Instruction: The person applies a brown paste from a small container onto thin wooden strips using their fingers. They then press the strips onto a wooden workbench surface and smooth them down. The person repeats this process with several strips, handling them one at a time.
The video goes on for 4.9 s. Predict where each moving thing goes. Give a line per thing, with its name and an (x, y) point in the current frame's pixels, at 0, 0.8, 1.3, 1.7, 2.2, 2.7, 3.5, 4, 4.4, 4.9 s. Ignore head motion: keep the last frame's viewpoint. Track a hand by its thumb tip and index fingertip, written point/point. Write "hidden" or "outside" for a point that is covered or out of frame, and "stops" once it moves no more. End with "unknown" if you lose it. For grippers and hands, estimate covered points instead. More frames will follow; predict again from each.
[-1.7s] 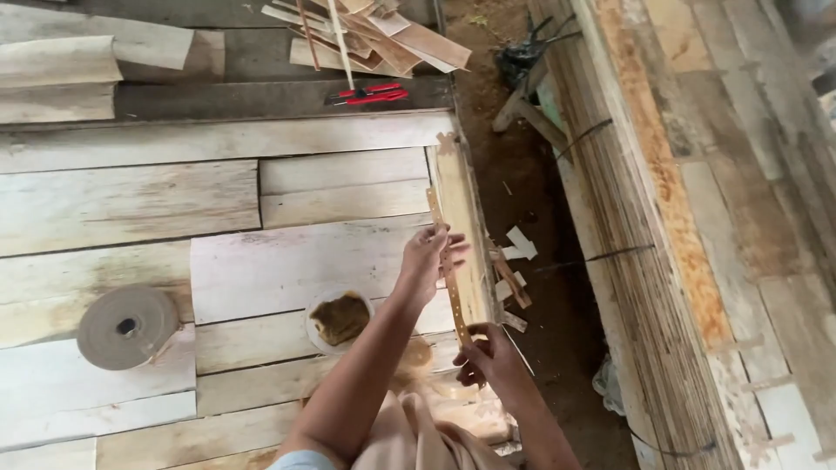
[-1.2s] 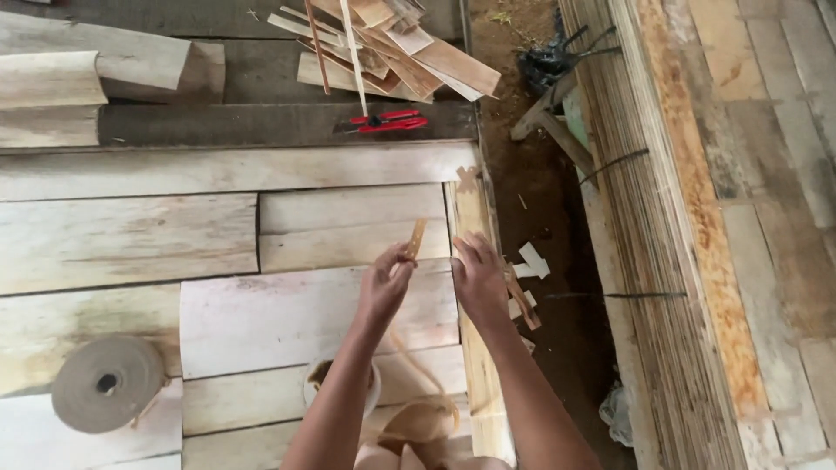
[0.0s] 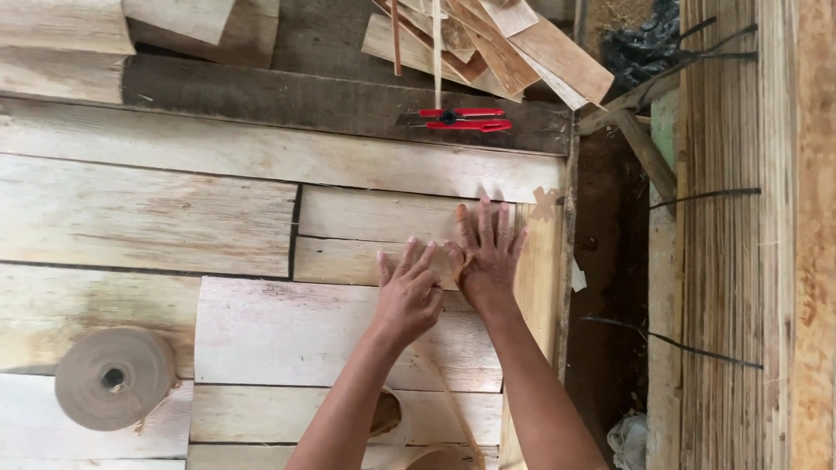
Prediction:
perforated brown tape strip: (438, 376) (436, 376) (441, 382) (439, 378) (447, 376) (527, 357) (523, 304) (506, 280) (503, 283) (506, 288)
left hand: (441, 293)/(443, 286) (435, 290)/(438, 287) (433, 288)/(438, 285) (434, 290)/(439, 286) (444, 289)/(448, 285) (550, 303)/(547, 290) (520, 214)/(514, 207) (504, 196)/(502, 189) (499, 196)/(492, 180) (514, 213)/(523, 187)
right hand: (446, 241)/(459, 205) (554, 256)/(553, 241) (450, 351)/(456, 321) (452, 352)/(458, 321) (498, 349)/(502, 320) (510, 421)/(501, 414) (526, 405)/(512, 407) (503, 364)/(496, 366) (500, 363)/(492, 368) (498, 363)/(492, 373)

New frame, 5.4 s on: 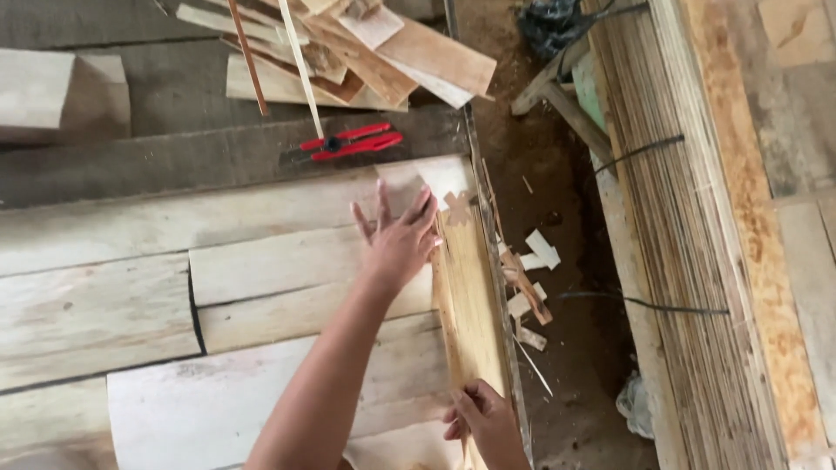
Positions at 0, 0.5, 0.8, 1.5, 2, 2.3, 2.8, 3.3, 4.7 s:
perforated brown tape strip: (445, 307) (449, 324) (449, 334) (450, 355) (454, 363) (454, 373) (452, 356) (454, 353) (439, 383)
left hand: (440, 240)/(437, 194) (447, 257)/(448, 223) (448, 277)/(442, 222) (451, 314)/(446, 252) (455, 334)/(453, 274) (453, 343)/(455, 304) (462, 374)/(459, 333) (463, 391)/(468, 353) outside/(279, 454)
right hand: (457, 393)/(456, 404) (463, 424)/(464, 442) (465, 445)/(462, 451) outside outside outside outside outside outside

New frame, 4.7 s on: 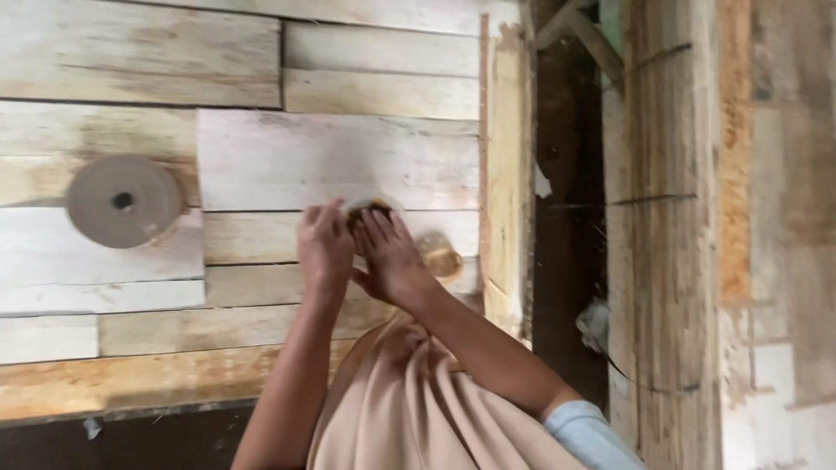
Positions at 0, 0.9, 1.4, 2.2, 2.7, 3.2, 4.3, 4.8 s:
perforated brown tape strip: (483, 157) (490, 183) (482, 165) (485, 167) (484, 169) (481, 168) (483, 181) (484, 177)
left hand: (337, 220)/(342, 201) (512, 322)/(505, 322) (491, 229)/(496, 207) (489, 230)/(491, 201) (488, 231)/(491, 201) (469, 221)/(483, 195) (483, 337)/(477, 331) (483, 271)/(492, 256)
right hand: (348, 271)/(352, 223) (502, 248)/(496, 255) (485, 244)/(486, 249) (488, 298)/(489, 298) (503, 299)/(511, 288) (513, 280)/(521, 265) (505, 295)/(505, 292) (491, 283)/(500, 278)

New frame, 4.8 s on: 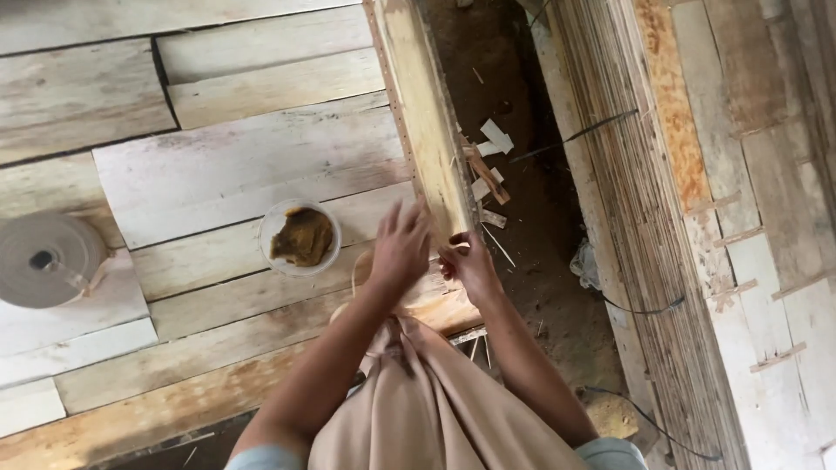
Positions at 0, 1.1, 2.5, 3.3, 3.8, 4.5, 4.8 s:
left hand: (427, 237)/(433, 221) (436, 236)/(433, 200) (432, 229)/(434, 197) (435, 230)/(434, 196) (435, 231)/(435, 196) (442, 237)/(434, 195) (440, 240)/(440, 205)
right hand: (442, 247)/(452, 240) (453, 300)/(462, 290) (453, 275)/(456, 263) (438, 256)/(445, 251) (448, 281)/(453, 280) (449, 296)/(461, 291) (446, 297)/(457, 294)

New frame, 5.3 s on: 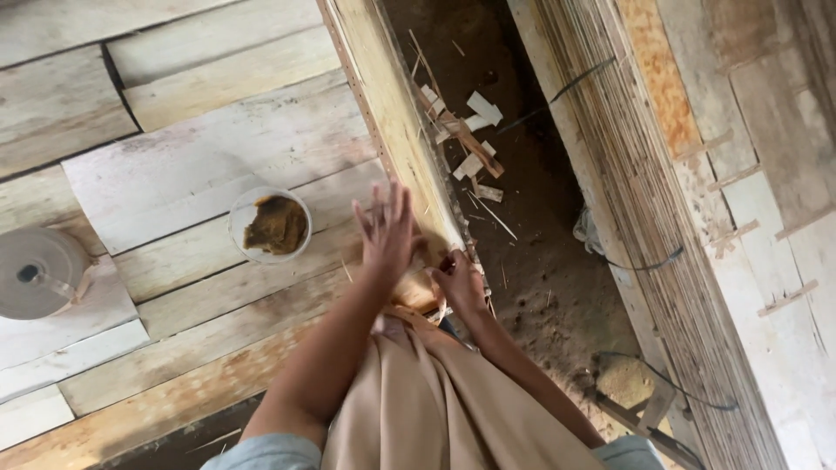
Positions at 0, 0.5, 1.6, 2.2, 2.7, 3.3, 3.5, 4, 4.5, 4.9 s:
perforated brown tape strip: (378, 144) (380, 147) (378, 134) (377, 116) stops
perforated brown tape strip: hidden hidden hidden (377, 183) (311, 110) (300, 85) (294, 82) (301, 93) (339, 124) (353, 169)
left hand: (423, 240)/(406, 190) (435, 265)/(421, 214) (419, 275)/(422, 211) (392, 153)/(395, 158) (287, 32)/(283, 27) (273, 19)/(273, 21) (271, 16)/(271, 19) (274, 24)/(273, 26) (309, 113)/(309, 109) (348, 159)/(352, 171)
right hand: (426, 273)/(437, 269) (425, 279)/(435, 270) (443, 281)/(456, 254) (416, 79)/(380, 76) outside outside outside (311, 7)/outside (328, 53)/(327, 14) (377, 16)/outside

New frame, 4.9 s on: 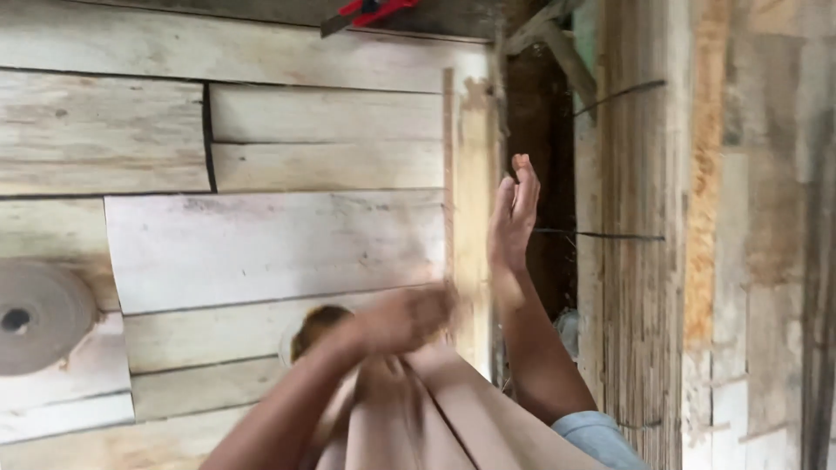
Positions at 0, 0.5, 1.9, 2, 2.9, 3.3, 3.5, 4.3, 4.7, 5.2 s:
perforated brown tape strip: (438, 333) (399, 429) (398, 464) (390, 460) (349, 325) (405, 318) (399, 337) (405, 429) (434, 435) (386, 438)
left hand: (438, 325)/(433, 329) outside (401, 437)/(409, 429) (397, 448)/(397, 410) (301, 402)/(315, 391) (282, 405)/(311, 380) (272, 436)/(303, 404) (368, 364)/(355, 331) (289, 395)/(294, 386) outside/(103, 469)
right hand: (509, 181)/(517, 157) (420, 259)/(447, 230) (400, 416)/(400, 402) (401, 401)/(406, 392) (378, 272)/(412, 238) (519, 236)/(555, 215) (515, 243)/(549, 225) outside outside (756, 396)/(820, 414)

